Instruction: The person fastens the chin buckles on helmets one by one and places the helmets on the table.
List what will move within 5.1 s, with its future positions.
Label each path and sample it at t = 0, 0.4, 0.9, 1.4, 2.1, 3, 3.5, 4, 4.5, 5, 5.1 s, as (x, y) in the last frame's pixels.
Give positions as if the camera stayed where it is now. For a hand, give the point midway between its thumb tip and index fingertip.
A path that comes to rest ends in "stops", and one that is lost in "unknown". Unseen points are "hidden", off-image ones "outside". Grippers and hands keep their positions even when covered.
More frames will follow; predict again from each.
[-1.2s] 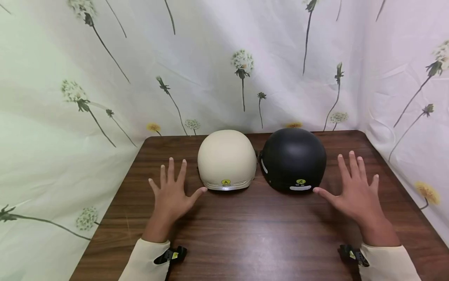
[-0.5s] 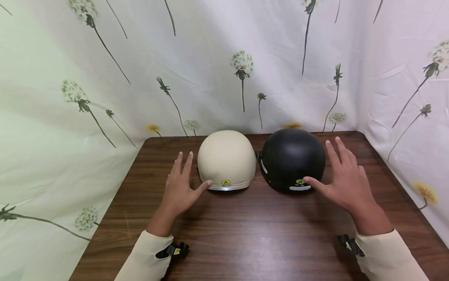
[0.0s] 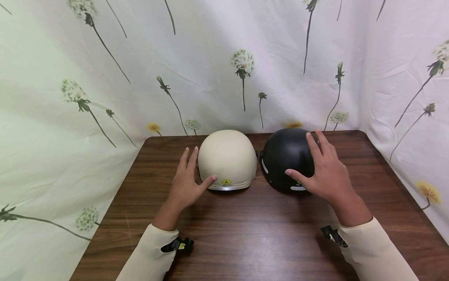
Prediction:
right hand: (288, 153) (267, 152) (245, 155) (236, 153) (233, 156) (234, 159) (234, 161) (234, 160) (235, 157) stops

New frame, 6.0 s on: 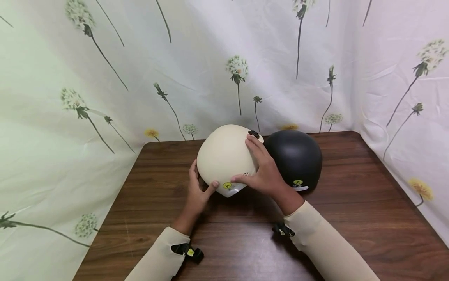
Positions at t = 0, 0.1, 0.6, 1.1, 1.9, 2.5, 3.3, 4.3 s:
cream helmet: (226, 159) (226, 159) (225, 160) (223, 159) (220, 160) (217, 160) (213, 162) (213, 164)
left hand: (199, 168) (199, 169) (197, 166) (197, 159) (192, 163) (193, 162) (187, 165) (184, 165)
right hand: (230, 160) (230, 159) (227, 161) (223, 164) (225, 164) (220, 167) (218, 172) (209, 179)

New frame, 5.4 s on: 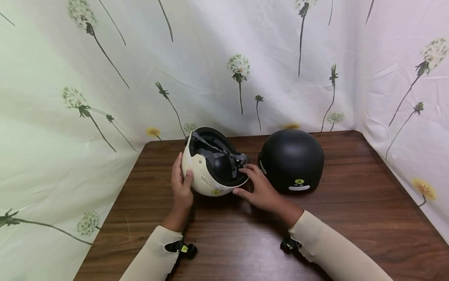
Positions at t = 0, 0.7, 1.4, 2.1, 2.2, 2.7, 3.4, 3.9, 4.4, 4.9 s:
left hand: (177, 161) (177, 161) (177, 162) (177, 168) (176, 168) (177, 168) (176, 164) (177, 163) (179, 160) (186, 152)
right hand: (228, 179) (228, 182) (228, 182) (226, 178) (225, 178) (226, 176) (229, 168) (230, 167) (232, 165) (234, 164)

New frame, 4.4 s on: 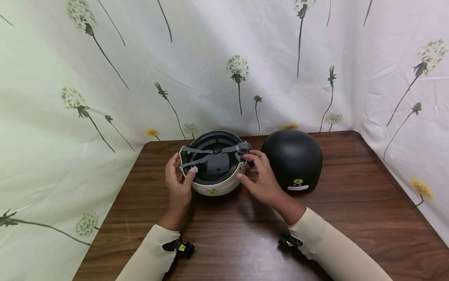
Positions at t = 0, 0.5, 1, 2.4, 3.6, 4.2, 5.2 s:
left hand: (178, 160) (185, 153) (202, 146) (234, 142) (232, 145) (225, 139) (221, 142)
right hand: (231, 165) (233, 164) (235, 163) (239, 159) (239, 162) (241, 161) (242, 158)

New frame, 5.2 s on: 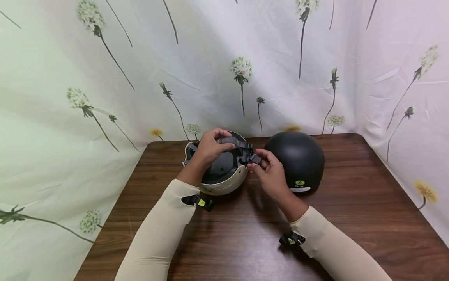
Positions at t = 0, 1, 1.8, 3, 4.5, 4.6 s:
right hand: (244, 158) (243, 155) (237, 158) (235, 158) (238, 150) (240, 150)

